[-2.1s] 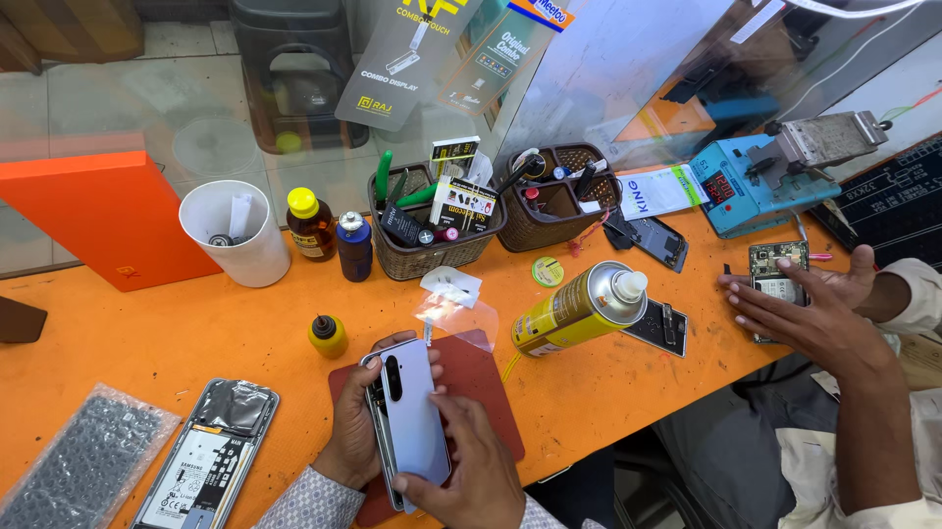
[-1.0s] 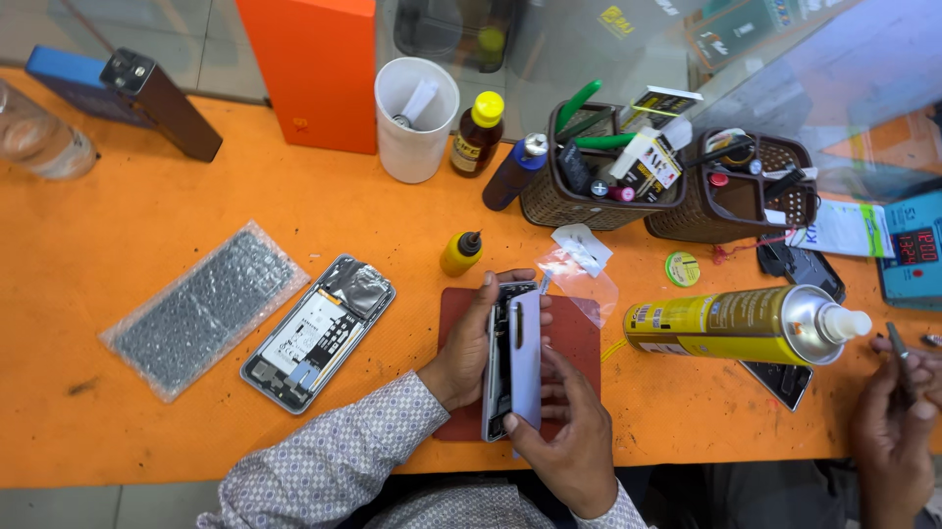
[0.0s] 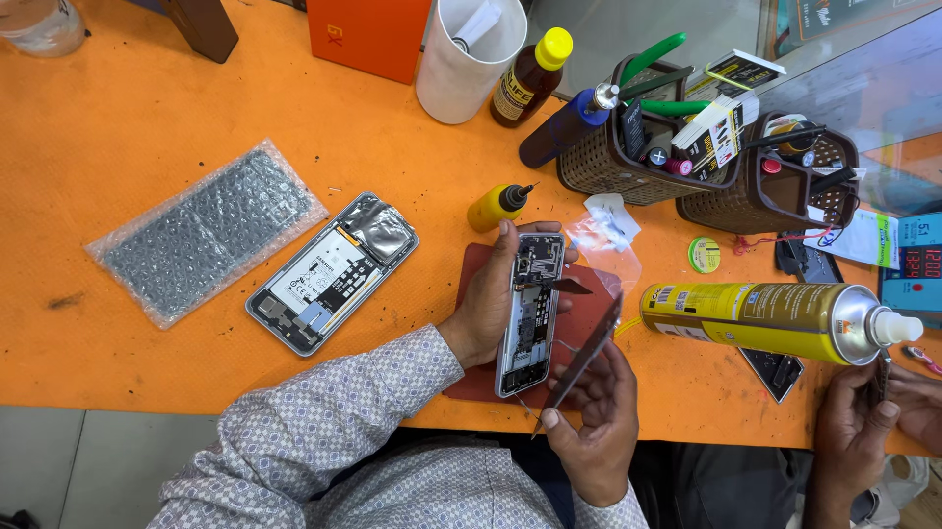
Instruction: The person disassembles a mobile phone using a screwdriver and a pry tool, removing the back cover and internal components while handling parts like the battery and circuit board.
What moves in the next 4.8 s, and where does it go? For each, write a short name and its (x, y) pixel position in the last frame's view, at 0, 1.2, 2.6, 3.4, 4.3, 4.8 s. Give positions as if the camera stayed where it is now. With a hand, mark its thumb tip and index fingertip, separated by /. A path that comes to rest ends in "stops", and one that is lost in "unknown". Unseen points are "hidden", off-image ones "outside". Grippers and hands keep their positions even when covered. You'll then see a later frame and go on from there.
phone back cover: (581, 360) (587, 401) (565, 333) (562, 344) (636, 399) (655, 419)
silver phone body with black foil flap: (530, 314) (544, 333) (507, 314) (503, 336) (522, 348) (530, 347)
left hand: (499, 224)/(558, 231) (500, 238)/(557, 245) (528, 399)/(535, 314) (521, 412)/(529, 322) (537, 428)/(548, 340) (544, 427)/(556, 337)
right hand: (549, 406)/(606, 343) (558, 450)/(608, 376) (561, 385)/(587, 320) (562, 373)/(580, 314) (624, 443)/(632, 360) (624, 453)/(651, 381)

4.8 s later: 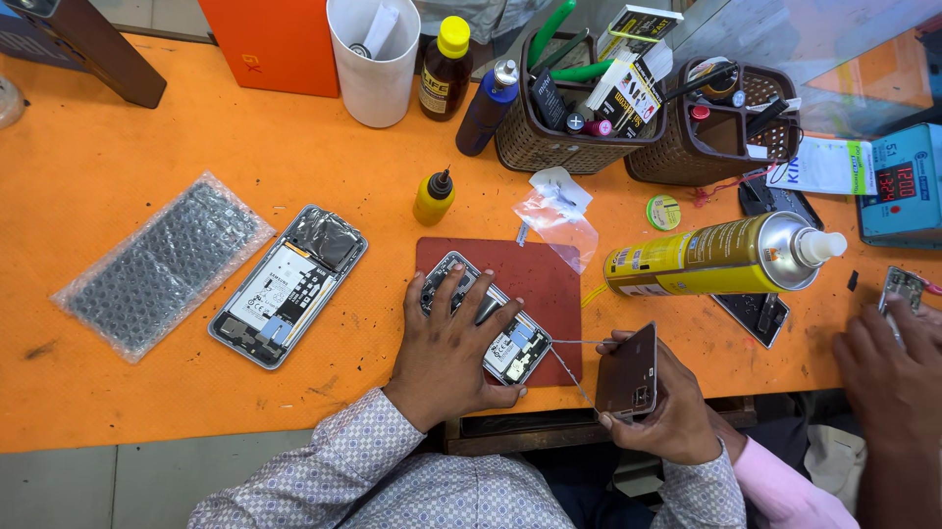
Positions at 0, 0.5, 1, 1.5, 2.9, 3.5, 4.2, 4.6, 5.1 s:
phone back cover: (627, 375) (712, 413) (524, 381) (495, 321) (499, 293) (515, 328) (509, 339) (484, 315) (447, 330)
silver phone body with black foil flap: (486, 319) (484, 318) (449, 305) stops
left hand: (516, 397)/(514, 306) (517, 390)/(514, 301) (448, 331)/(524, 311) (437, 279)/(521, 264) (471, 277)/(524, 262) (470, 298)/(549, 289) (463, 308)/(549, 298) (422, 271)/(506, 250) (383, 259)/(463, 256)
right hand: (602, 413)/(619, 338) (657, 457)/(682, 372) (571, 374)/(518, 365) (508, 371)/(517, 340) (489, 346)/(497, 342) (488, 410)/(508, 410) (478, 424)/(491, 422) (476, 412)/(481, 380) (527, 241)/(535, 232)

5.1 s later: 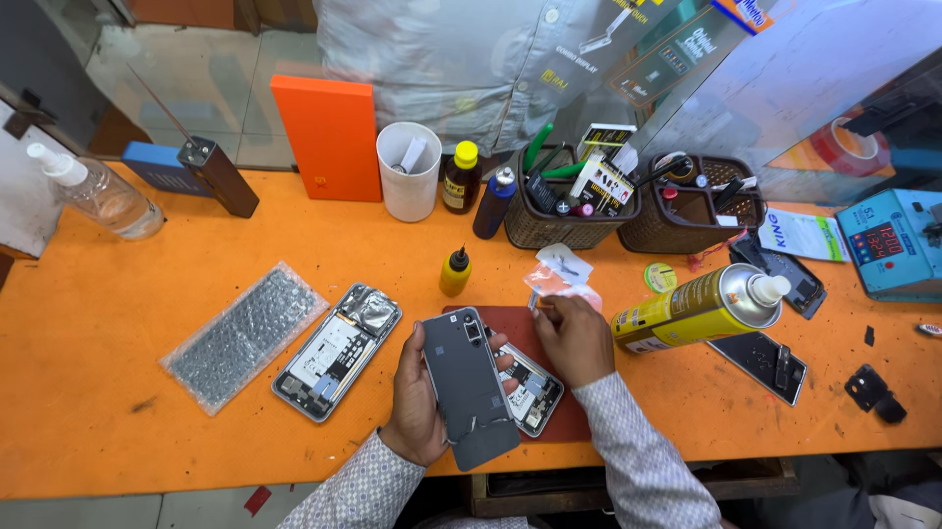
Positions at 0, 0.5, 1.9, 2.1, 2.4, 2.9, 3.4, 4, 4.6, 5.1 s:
phone back cover: (468, 386) (467, 387) (500, 401) (505, 403) (492, 403) (491, 406) (491, 408) (488, 409) (508, 420) (500, 410)
small metal pry blade: (534, 301) (530, 299) (535, 295) (557, 289) (552, 322) (544, 373) (544, 382) (541, 391) (554, 394) (535, 428)
left hand: (414, 326)/(480, 322) (411, 328)/(476, 323) (461, 397)/(446, 365) (474, 387)/(457, 357) (551, 404)/(531, 381) (536, 388)/(529, 385) (536, 393)/(531, 387) (535, 390)/(533, 384) (514, 435)/(519, 405) (483, 441)/(487, 436)
right hand: (538, 311)/(544, 304) (532, 301)/(536, 281) (533, 299)/(548, 286) (552, 297)/(562, 290) (575, 376)/(573, 364) (554, 384)/(549, 375) (551, 386)/(548, 378) (549, 392)/(547, 389) (564, 405)/(561, 397) (547, 446)/(543, 431)

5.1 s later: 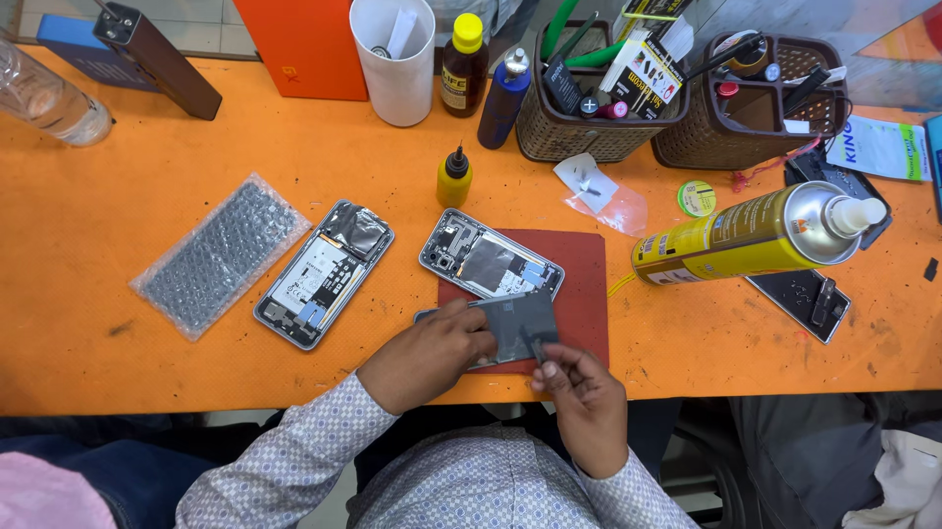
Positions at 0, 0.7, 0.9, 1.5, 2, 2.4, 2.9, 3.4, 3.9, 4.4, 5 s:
phone back cover: (500, 329) (510, 324) (512, 323) (527, 318) (489, 328) (485, 326) (470, 326) (462, 228) (374, 154) (383, 160) (383, 160)
open phone body with crinkled foil: (324, 275) (324, 275) (324, 275) (324, 275) (324, 275) (324, 275) (324, 275) (324, 275) (326, 248) (332, 266) (371, 317)
small yellow squeeze bottle: (453, 178) (453, 178) (453, 178) (453, 178) (453, 178) (453, 178) (444, 171) (204, 93) (239, 109) stops
small metal pry blade: (536, 350) (500, 362) (497, 360) (549, 327) (597, 296) (602, 299) (596, 299) (596, 299) (597, 299) (597, 299) (578, 205)
thin adhesive strip: hidden (485, 365) (486, 360) (474, 327) (462, 296) (206, 111) stops
left hand: (478, 361)/(484, 356) (479, 357)/(489, 342) (485, 356)/(491, 344) (485, 341)/(489, 328) (458, 295)/(464, 285) (280, 177)/(269, 163) (462, 185)/(439, 145) (236, 105)/(182, 79) (350, 283)/(292, 218) (356, 306)/(288, 238) (397, 330)/(369, 274)
right hand: (547, 367)/(544, 351) (510, 366)/(508, 362) (505, 365)/(504, 361) (519, 370)/(520, 363) (594, 320)/(599, 305) (565, 336)/(573, 312) (493, 365)/(469, 282) (469, 275)/(483, 201) (412, 194)/(426, 135) (596, 323)/(606, 295) (591, 242)/(612, 206)

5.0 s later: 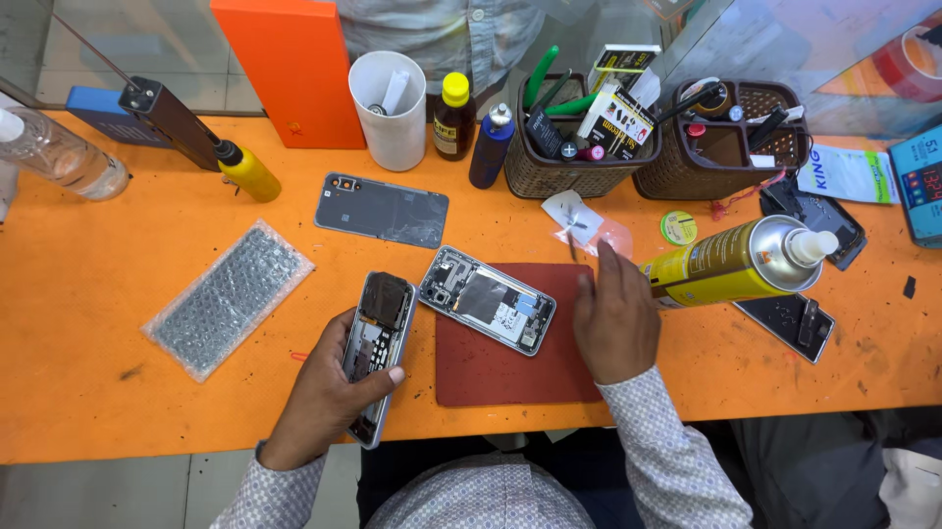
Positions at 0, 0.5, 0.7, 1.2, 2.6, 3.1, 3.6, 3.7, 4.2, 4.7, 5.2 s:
silver phone body with black foil flap: (486, 300) (524, 313) (539, 332) (538, 334) (538, 334) (538, 334) (538, 334) (538, 334) (538, 334) (529, 332) (529, 334)
open phone body with crinkled foil: (375, 357) (422, 355) (447, 343) (453, 336) (459, 327) (459, 327) (457, 332) (457, 330) (438, 335) (425, 349) (425, 349)
yellow aerosol spray can: (729, 264) (729, 264) (729, 264) (746, 248) (898, 270) stops
small metal pry blade: (571, 245) (594, 243) stops
black precision screwdriver: hidden hidden hidden hidden hidden hidden (777, 109) (827, 105) (644, 306) (570, 299) (576, 386)
left hand: (401, 371)/(373, 315) (439, 401)/(395, 311) (453, 387)/(420, 300) (453, 384)/(431, 293) (457, 371)/(448, 281) (459, 368)/(454, 286) (461, 374)/(457, 297) (469, 374)/(460, 291) (479, 360)/(445, 362) (531, 414)/(514, 379) (535, 423)/(518, 378)
right hand: (585, 281)/(603, 247) (515, 365)/(559, 284) (554, 372)/(612, 317) (721, 237)/(837, 205) (922, 256)/(926, 254) (765, 144)/(770, 132) (795, 104)/(806, 87) (857, 115)/(863, 100) (631, 310)/(637, 278) (551, 323)/(543, 287) (560, 381)/(571, 347)

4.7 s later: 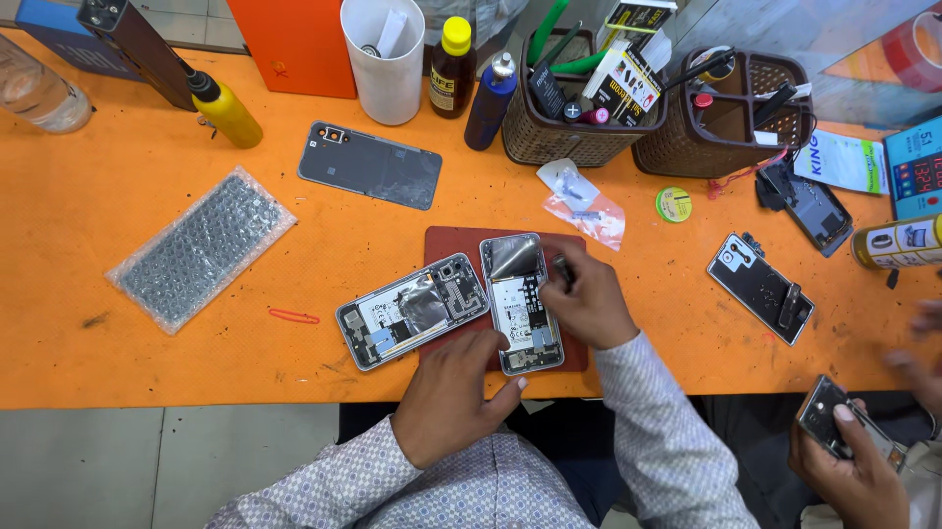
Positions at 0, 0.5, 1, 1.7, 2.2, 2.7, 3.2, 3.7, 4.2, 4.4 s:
silver phone body with black foil flap: (521, 303) (520, 306) (537, 324) (531, 330) (524, 329) (524, 329) (521, 323) (525, 325) (523, 320) (520, 319)
black precision screwdriver: (564, 272) (565, 358) (572, 396) (650, 325) (619, 326) (615, 330) (586, 327) (596, 327) (602, 317) (596, 312)
left hand: (521, 383)/(505, 348) (524, 392)/(509, 348) (529, 403)/(515, 346) (518, 405)/(500, 341) (439, 347)/(418, 285) (446, 338)/(418, 276) (524, 387)/(520, 343) (526, 395)/(522, 346) (529, 388)/(527, 350) (546, 354)/(549, 335)
right hand: (544, 295)/(537, 258) (550, 353)/(562, 320) (555, 400)/(548, 379) (639, 322)/(672, 306) (605, 327)/(633, 312) (600, 332)/(624, 317) (578, 337)/(608, 338) (588, 345)/(583, 331) (574, 331)/(609, 325) (579, 329)/(596, 321)

